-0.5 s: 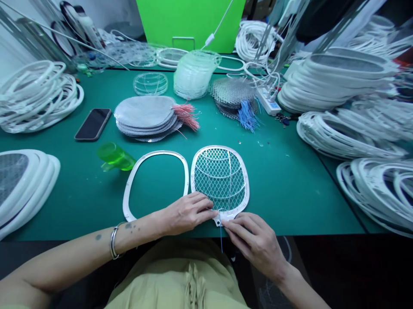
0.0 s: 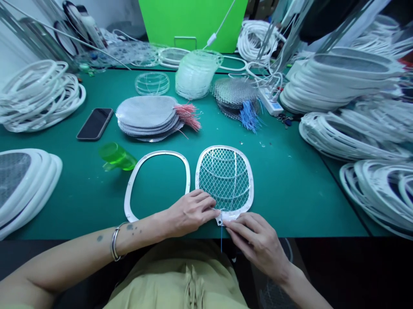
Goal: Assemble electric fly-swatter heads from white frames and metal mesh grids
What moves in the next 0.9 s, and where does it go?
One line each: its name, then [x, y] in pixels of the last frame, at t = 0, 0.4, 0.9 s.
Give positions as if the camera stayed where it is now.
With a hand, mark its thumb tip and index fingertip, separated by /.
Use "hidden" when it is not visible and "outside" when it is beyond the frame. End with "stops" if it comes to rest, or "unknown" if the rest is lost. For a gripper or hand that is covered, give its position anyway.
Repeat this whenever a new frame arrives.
left hand: [209, 213]/[219, 213] [209, 220]/[224, 218] [203, 181]/[208, 159]
right hand: [232, 230]/[224, 223] [227, 209]/[237, 216] [227, 211]/[242, 186]

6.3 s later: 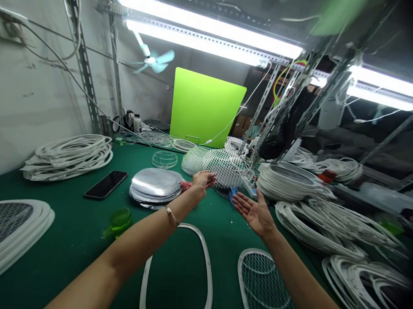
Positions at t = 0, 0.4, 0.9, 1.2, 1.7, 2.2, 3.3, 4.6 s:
diamond metal mesh with blue wire: [225, 168] [215, 216] [195, 254] [185, 270] [183, 272] [183, 268] [181, 262] [180, 266]
left hand: [211, 169]/[211, 170] [184, 233]/[179, 216] [159, 304]/[156, 260] [160, 271]/[156, 264] [146, 257]/[144, 249] [171, 274]/[177, 260] outside/[189, 280] outside
right hand: [255, 189]/[239, 193] [217, 241]/[219, 226] [196, 279]/[199, 260] [186, 294]/[191, 279] [184, 289]/[192, 281] [181, 285]/[189, 282] outside/[171, 273] outside/[170, 274]

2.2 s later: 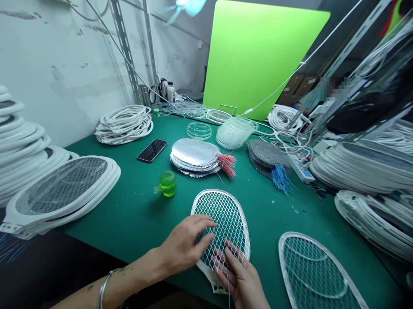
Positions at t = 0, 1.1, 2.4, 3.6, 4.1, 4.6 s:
translucent ribbed plastic spacer: hidden hidden hidden [197, 127] [207, 127] [223, 226]
left hand: [214, 234]/[218, 224] [222, 275]/[231, 243] outside unknown
right hand: [222, 244]/[226, 242] [219, 269]/[211, 232] [221, 279]/[210, 232] [196, 130]/[200, 128] [217, 144]/[223, 150] [238, 260]/[241, 271]

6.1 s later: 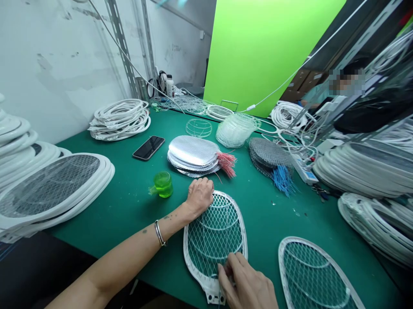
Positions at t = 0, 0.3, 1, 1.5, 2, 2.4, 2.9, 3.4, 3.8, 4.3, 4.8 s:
white oval swatter frame: [216, 239] [216, 239] [216, 234] [216, 231] [215, 231] [215, 230] [215, 231] [225, 235] [227, 232] stops
diamond metal mesh with blue wire: [216, 238] [216, 238] [216, 232] [216, 229] [215, 229] [215, 228] [215, 229] [225, 233] [228, 230] stops
translucent ribbed plastic spacer: [217, 233] [216, 234] [217, 229] [216, 227] [215, 227] [215, 227] [214, 228] [225, 231] [228, 229] stops
left hand: [212, 189]/[212, 191] [212, 189]/[211, 190] [217, 205]/[217, 203] [199, 278]/[208, 282] [201, 278]/[211, 286] [201, 296]/[214, 289] [198, 293]/[215, 291] [209, 234]/[212, 209] [209, 155]/[202, 148] [206, 158]/[202, 150] [209, 152]/[203, 142]
right hand: [226, 264]/[231, 277] [222, 197]/[229, 202] [228, 201]/[235, 204] outside/[215, 307] outside outside/[223, 305] [220, 278]/[232, 280] [229, 275]/[244, 241] [226, 159]/[227, 162] [217, 152]/[222, 150] unknown

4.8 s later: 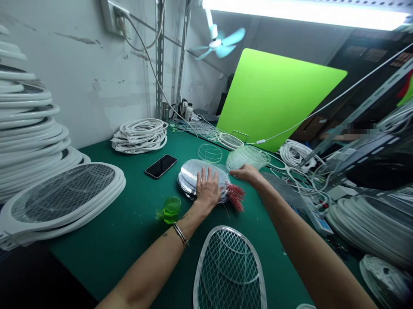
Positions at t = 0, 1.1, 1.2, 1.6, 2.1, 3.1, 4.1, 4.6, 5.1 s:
fine silver mesh with red wire: [204, 174] [234, 288] [234, 287] [235, 287] [236, 285] [238, 280] [240, 280] [240, 280] [239, 277]
left hand: [221, 183]/[215, 171] [212, 306]/[237, 300] outside/[240, 297] [234, 287]/[248, 273] [250, 266]/[249, 243] [254, 266]/[253, 243] [268, 281]/[268, 255] [261, 275]/[263, 250] [256, 273]/[260, 251]

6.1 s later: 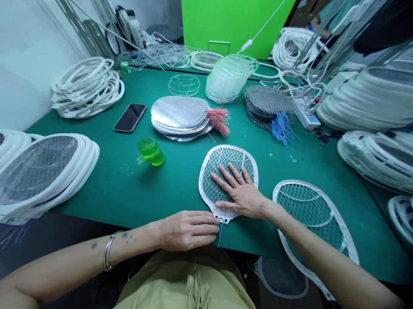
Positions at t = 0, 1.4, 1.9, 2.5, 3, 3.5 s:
white swatter frame with fitted mesh: [312, 226] [312, 226] [312, 226] [319, 224] [221, 203] [223, 200]
white oval swatter frame: [228, 179] [229, 179] [222, 202] stops
diamond metal mesh with blue wire: [228, 179] [229, 178] [222, 200] [221, 200] hidden hidden
translucent ribbed plastic spacer: [228, 179] [229, 178] [222, 199] [221, 199] hidden hidden
fine silver mesh with red wire: [228, 179] [229, 179] [222, 201] stops
left hand: [207, 242]/[218, 242] [219, 178]/[225, 161] [211, 206]/[209, 180] [212, 205]/[210, 180] [194, 179]/[196, 173] [193, 176]/[196, 175]
right hand: [216, 205]/[213, 175] [220, 218]/[214, 174] [270, 207]/[280, 185] [343, 230]/[352, 212] [232, 231]/[247, 197] [257, 196]/[253, 191]

